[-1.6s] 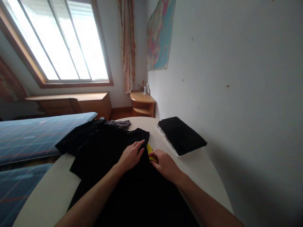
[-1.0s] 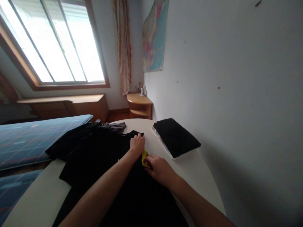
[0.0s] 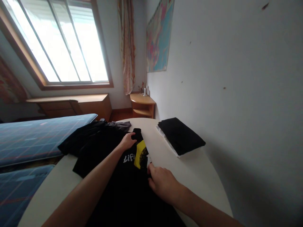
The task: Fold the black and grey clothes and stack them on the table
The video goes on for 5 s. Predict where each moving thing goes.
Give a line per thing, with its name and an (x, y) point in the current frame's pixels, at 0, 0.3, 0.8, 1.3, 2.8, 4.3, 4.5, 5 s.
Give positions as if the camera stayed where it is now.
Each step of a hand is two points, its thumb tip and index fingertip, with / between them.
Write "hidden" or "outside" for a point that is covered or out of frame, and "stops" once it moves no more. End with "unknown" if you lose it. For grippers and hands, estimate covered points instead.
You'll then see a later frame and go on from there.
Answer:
black T-shirt with yellow and white print: (129, 180) (129, 180) (127, 181) (126, 181) (138, 184) (135, 188) stops
left hand: (137, 141)/(136, 134) (138, 141)/(137, 134) (135, 141)/(136, 133) (139, 145)/(137, 139) (145, 159)/(149, 154) (144, 161)/(149, 161) (144, 162)/(147, 162) (147, 166)/(146, 165)
right hand: (152, 179)/(149, 174) (151, 178)/(149, 172) (145, 213)/(138, 180) (140, 182)/(137, 176) (167, 203)/(170, 195) outside outside (152, 167)/(153, 168)

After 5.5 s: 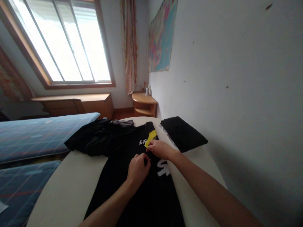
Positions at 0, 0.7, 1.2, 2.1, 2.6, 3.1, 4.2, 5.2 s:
black T-shirt with yellow and white print: (139, 178) (139, 177) (139, 176) (136, 185) (136, 184) (136, 179) (136, 163) (138, 170)
left hand: (147, 160)/(147, 161) (147, 161)/(150, 159) (154, 179)/(155, 178) outside outside outside/(154, 222) (121, 121)/(124, 120) (152, 167)/(151, 167)
right hand: (151, 150)/(147, 152) (150, 151)/(147, 150) (149, 151)/(147, 150) (151, 157)/(146, 153) (152, 152)/(150, 148) (142, 145)/(146, 142) (142, 142)/(147, 134) (149, 144)/(150, 139)

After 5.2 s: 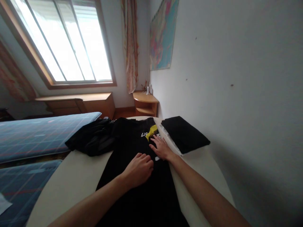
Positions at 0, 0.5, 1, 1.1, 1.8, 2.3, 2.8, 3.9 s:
black T-shirt with yellow and white print: (138, 170) (133, 180) (134, 178) (134, 178) (134, 177) (134, 178) (134, 177) (135, 173)
left hand: (152, 168)/(151, 168) outside/(181, 223) (167, 223)/(177, 222) (171, 225)/(183, 221) outside outside outside outside/(170, 224)
right hand: (150, 144)/(150, 138) (159, 158)/(157, 153) (159, 159)/(157, 153) (159, 158)/(157, 153) (160, 159)/(157, 153) (160, 159)/(157, 153) (160, 160)/(157, 153) (150, 154)/(146, 152)

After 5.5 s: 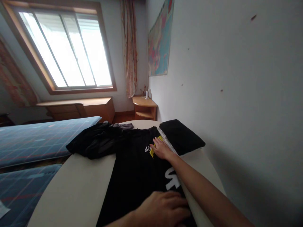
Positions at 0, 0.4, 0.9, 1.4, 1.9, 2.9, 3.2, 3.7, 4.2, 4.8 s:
black T-shirt with yellow and white print: (141, 173) (142, 168) (139, 165) (141, 169) (141, 170) (141, 168) (141, 171) (141, 169) stops
left hand: outside/(194, 222) (166, 204)/(174, 189) (169, 197)/(174, 186) (119, 144)/(114, 138) (111, 141)/(112, 136) (126, 155)/(128, 148) (119, 157)/(121, 149) (119, 158)/(122, 156) (118, 158)/(121, 156) (116, 156)/(119, 154)
right hand: (150, 145)/(154, 140) (146, 137)/(150, 132) (144, 133)/(146, 129) (134, 140)/(135, 138) (129, 146)/(130, 141) (129, 140)/(132, 139) (138, 138)/(138, 136) (131, 136)/(135, 135) unknown

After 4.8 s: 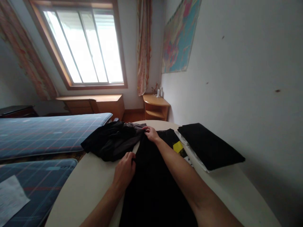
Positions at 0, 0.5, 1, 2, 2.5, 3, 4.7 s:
left hand: (132, 161)/(135, 159) (130, 160)/(135, 159) (136, 163)/(139, 164) (132, 158)/(135, 155) (129, 162)/(133, 158) (129, 163)/(133, 162) (131, 169)/(131, 161)
right hand: (145, 134)/(142, 130) (148, 140)/(144, 132) (141, 136)/(143, 129) (144, 146)/(141, 143) (143, 162)/(143, 161) (142, 159)/(141, 158) (149, 147)/(150, 140)

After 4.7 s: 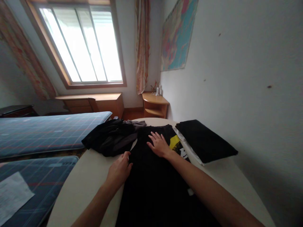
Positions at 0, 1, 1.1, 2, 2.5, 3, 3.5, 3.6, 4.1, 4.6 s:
black T-shirt with yellow and white print: (157, 175) (160, 179) (160, 179) (158, 173) (159, 173) (163, 173) (164, 173) (164, 173) (165, 173) (165, 169)
left hand: (130, 164)/(131, 156) (133, 153)/(133, 151) (133, 153)/(133, 151) (138, 159)/(141, 160) (139, 158)/(142, 160) (147, 163)/(150, 166) (150, 167)/(155, 169) (152, 169)/(157, 169) (155, 176)/(159, 165) (151, 171)/(157, 159)

